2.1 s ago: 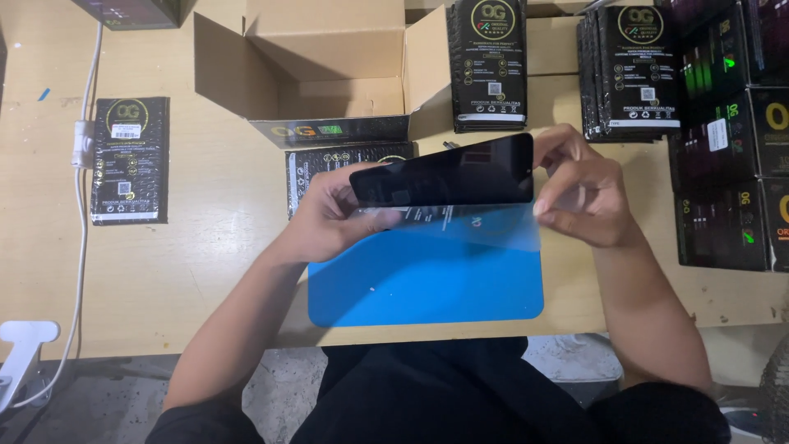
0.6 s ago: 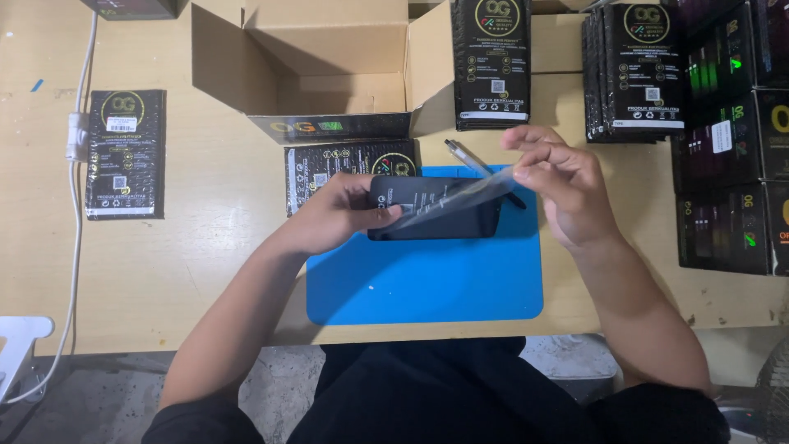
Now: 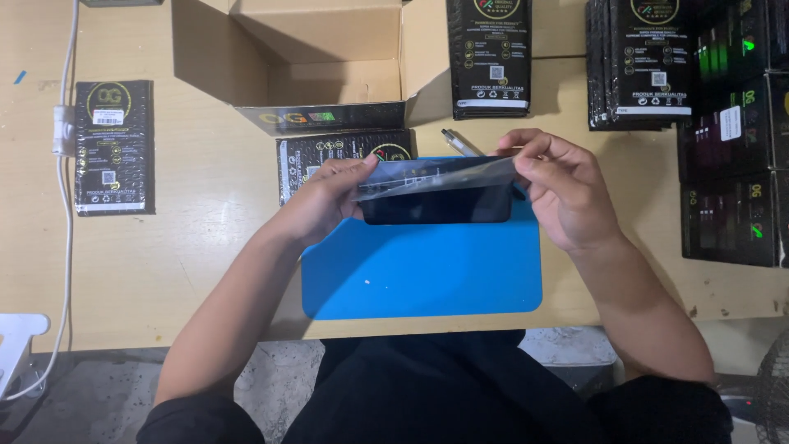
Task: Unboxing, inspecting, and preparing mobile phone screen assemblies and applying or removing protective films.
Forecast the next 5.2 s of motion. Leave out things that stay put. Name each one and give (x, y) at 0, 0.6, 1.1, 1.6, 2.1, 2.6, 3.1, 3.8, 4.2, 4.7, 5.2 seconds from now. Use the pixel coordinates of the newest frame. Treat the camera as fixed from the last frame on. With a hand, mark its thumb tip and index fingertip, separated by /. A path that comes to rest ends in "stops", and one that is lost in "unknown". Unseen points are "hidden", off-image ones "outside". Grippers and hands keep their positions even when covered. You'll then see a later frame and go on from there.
phone screen assembly with printed film: (435, 192) (441, 187) (446, 182) (440, 161) (428, 148) (449, 155) (456, 159) (447, 145) (441, 137) (455, 159) (428, 225)
left hand: (372, 158)/(393, 181) (373, 169)/(392, 182) (393, 167)/(411, 184) (373, 162)/(396, 173) (363, 153)/(401, 164) (387, 174)/(417, 159) (392, 181)/(419, 165) (374, 173)/(403, 163) (371, 164)/(404, 147) (401, 187)/(421, 173) (433, 212)/(438, 200)
right hand: (526, 160)/(520, 163) (527, 167)/(522, 170) (537, 173)/(535, 176) (533, 151)/(529, 156) (552, 117)/(549, 126) (418, 231)/(405, 198) (442, 209)/(430, 188) (551, 161)/(513, 118) (545, 127)/(528, 93) (495, 144)/(486, 145) (451, 200)/(463, 214)

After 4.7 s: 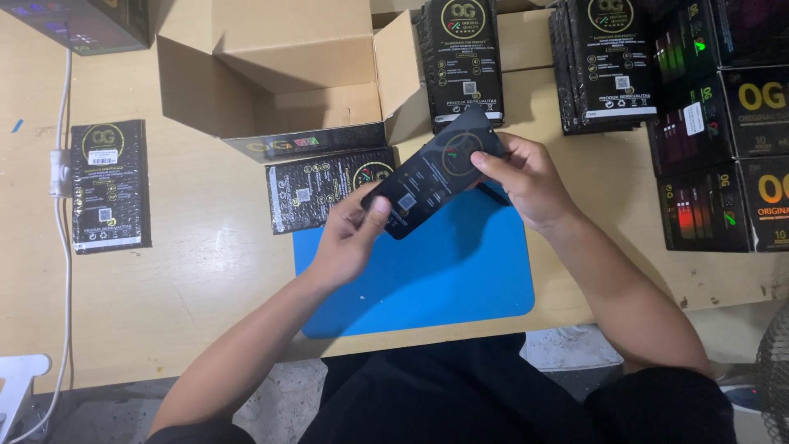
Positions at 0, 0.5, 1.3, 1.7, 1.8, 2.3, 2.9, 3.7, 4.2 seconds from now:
phone screen assembly with printed film: (434, 171) (413, 236) (420, 239) (419, 231) (416, 231) (424, 230) (411, 204) (408, 189) (417, 209)
left hand: (385, 202)/(404, 187) (416, 223)/(421, 212) (397, 211)/(428, 220) (419, 230)/(415, 234) (415, 223)/(412, 238) (402, 222)/(413, 233) (401, 211)/(404, 192) (393, 212)/(359, 162) (407, 244)/(409, 181)
right hand: (471, 155)/(463, 156) (433, 211)/(445, 223) (449, 206)/(444, 213) (441, 205)/(448, 223) (441, 207)/(447, 227) (449, 198)/(442, 206) (419, 210)/(413, 209) (434, 217)/(430, 208) (414, 261)/(428, 179)

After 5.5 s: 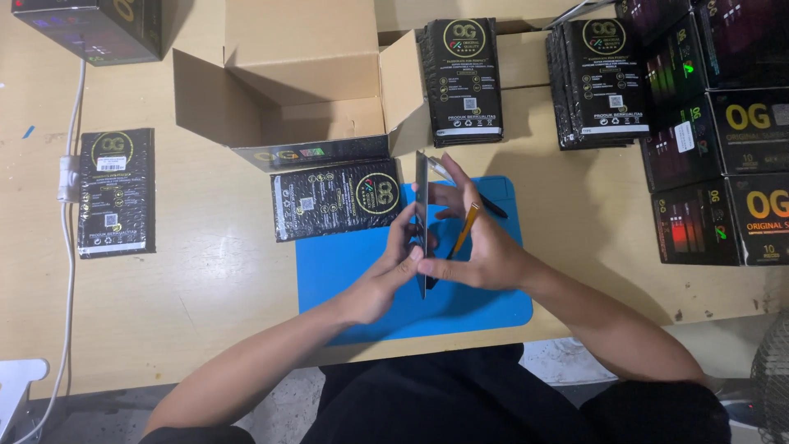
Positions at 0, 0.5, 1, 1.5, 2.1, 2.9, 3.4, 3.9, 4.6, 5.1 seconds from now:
phone screen assembly with printed film: (422, 222) (407, 220) (395, 207) (424, 244) (438, 267) (408, 221) (397, 191) (426, 159) (424, 164) (452, 144)
left hand: (415, 246)/(416, 204) (387, 235)/(414, 193) (393, 223)/(416, 193) (419, 246)/(429, 246) (433, 264)/(449, 268) (403, 215)/(422, 209) (423, 257)/(408, 192) (424, 247)/(431, 246) (423, 245)/(426, 252) (418, 238)/(437, 241)
right hand: (417, 272)/(448, 157) (410, 299)/(438, 164) (457, 275)/(462, 163) (436, 271)/(457, 172) (452, 233)/(445, 172) (429, 303)/(424, 200) (433, 244)/(431, 248) (445, 224)/(444, 234) (433, 229)/(438, 237) (454, 218)/(451, 222)

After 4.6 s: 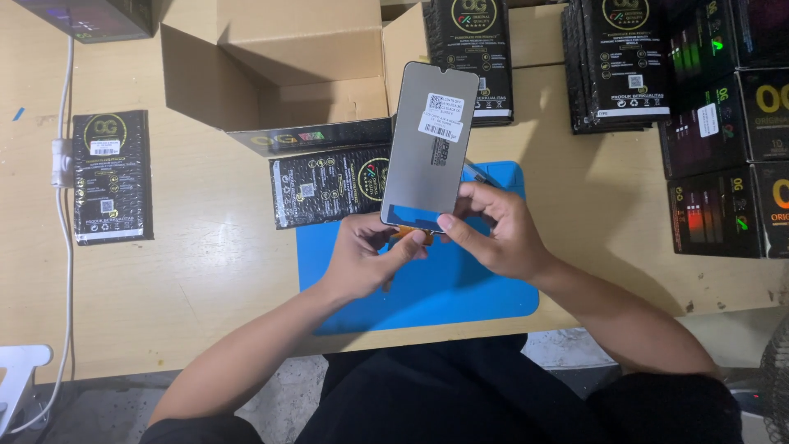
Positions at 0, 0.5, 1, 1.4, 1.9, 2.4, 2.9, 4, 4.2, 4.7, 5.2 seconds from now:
phone screen assembly with printed film: (429, 149) (460, 128) (519, 81) (491, 88) (481, 105) (475, 103) (413, 173) (397, 222) (399, 203) (408, 188) (430, 173)
left hand: (427, 235)/(430, 243) (422, 228)/(442, 231) (438, 259)/(440, 221) (446, 285)/(451, 270) (436, 291)/(437, 273) (437, 284)/(434, 270) (424, 254)/(443, 265) (376, 248)/(362, 231) (338, 231)/(330, 213) (335, 190)/(341, 188) (376, 189)/(369, 186)
right hand: (437, 219)/(443, 227) (460, 207)/(457, 211) (517, 144)/(505, 138) (496, 155)/(485, 154) (483, 176)/(473, 168) (478, 180)/(470, 171) (449, 233)/(429, 231) (450, 214)/(444, 202) (449, 214)/(462, 164) (465, 196)/(461, 191) (500, 169)/(479, 166)

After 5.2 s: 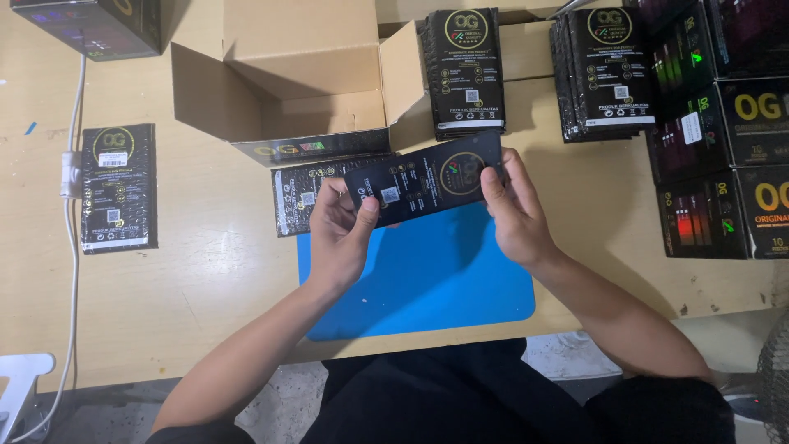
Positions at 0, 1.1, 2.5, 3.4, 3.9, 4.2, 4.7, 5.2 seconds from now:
phone screen assembly with printed film: (424, 180) (484, 134) (428, 189) (411, 217) (411, 221) (410, 217) stops
black OG bubble pouch: (328, 187) (337, 203) (335, 214) stops
black and clear pen: (472, 179) (472, 179) hidden (460, 179) (499, 195) (483, 205) (475, 196) (475, 195)
left hand: (373, 195)/(366, 193) (382, 245)/(369, 174) (384, 223)/(418, 243) (423, 230)/(419, 228) (424, 226)/(424, 217) (424, 221)/(421, 212) (423, 211)/(420, 203) (422, 209)/(417, 195)
right hand: (490, 176)/(471, 173) (525, 143)/(551, 91) (454, 198)/(450, 167) (490, 206)/(483, 179) (443, 203)/(463, 196) (424, 195)/(443, 198) (422, 182)/(443, 199) (422, 179)/(441, 198)

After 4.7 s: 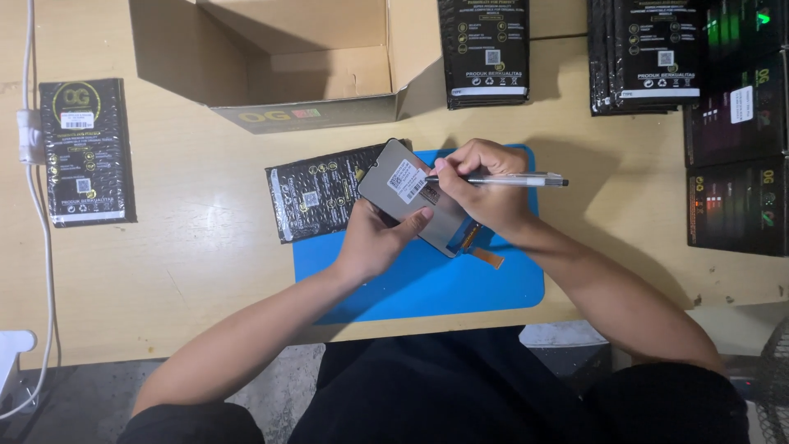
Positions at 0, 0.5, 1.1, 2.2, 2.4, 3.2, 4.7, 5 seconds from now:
phone screen assembly with printed film: (418, 199) (415, 198) (416, 198) (416, 198) (417, 198) (425, 204) (501, 94) (504, 93)
black OG bubble pouch: (334, 192) (334, 192) (334, 192) (334, 192) (334, 192) (334, 192) (378, 187) (376, 174)
black and clear pen: (497, 180) (497, 180) (501, 177) (499, 183) (502, 182) (479, 162) (486, 175) (486, 175)
left hand: (437, 195)/(432, 184) (436, 193)/(429, 176) (434, 198)/(429, 179) (433, 204)/(427, 186) (437, 197)/(431, 185) (424, 204)/(426, 175) (411, 225)/(384, 135) (416, 219)/(373, 119)
right hand: (435, 160)/(458, 180) (435, 157)/(456, 179) (438, 155)/(458, 177) (439, 157)/(459, 183) (442, 154)/(463, 181) (462, 163)/(478, 147) (565, 90)/(574, 58) (572, 92)/(583, 61)

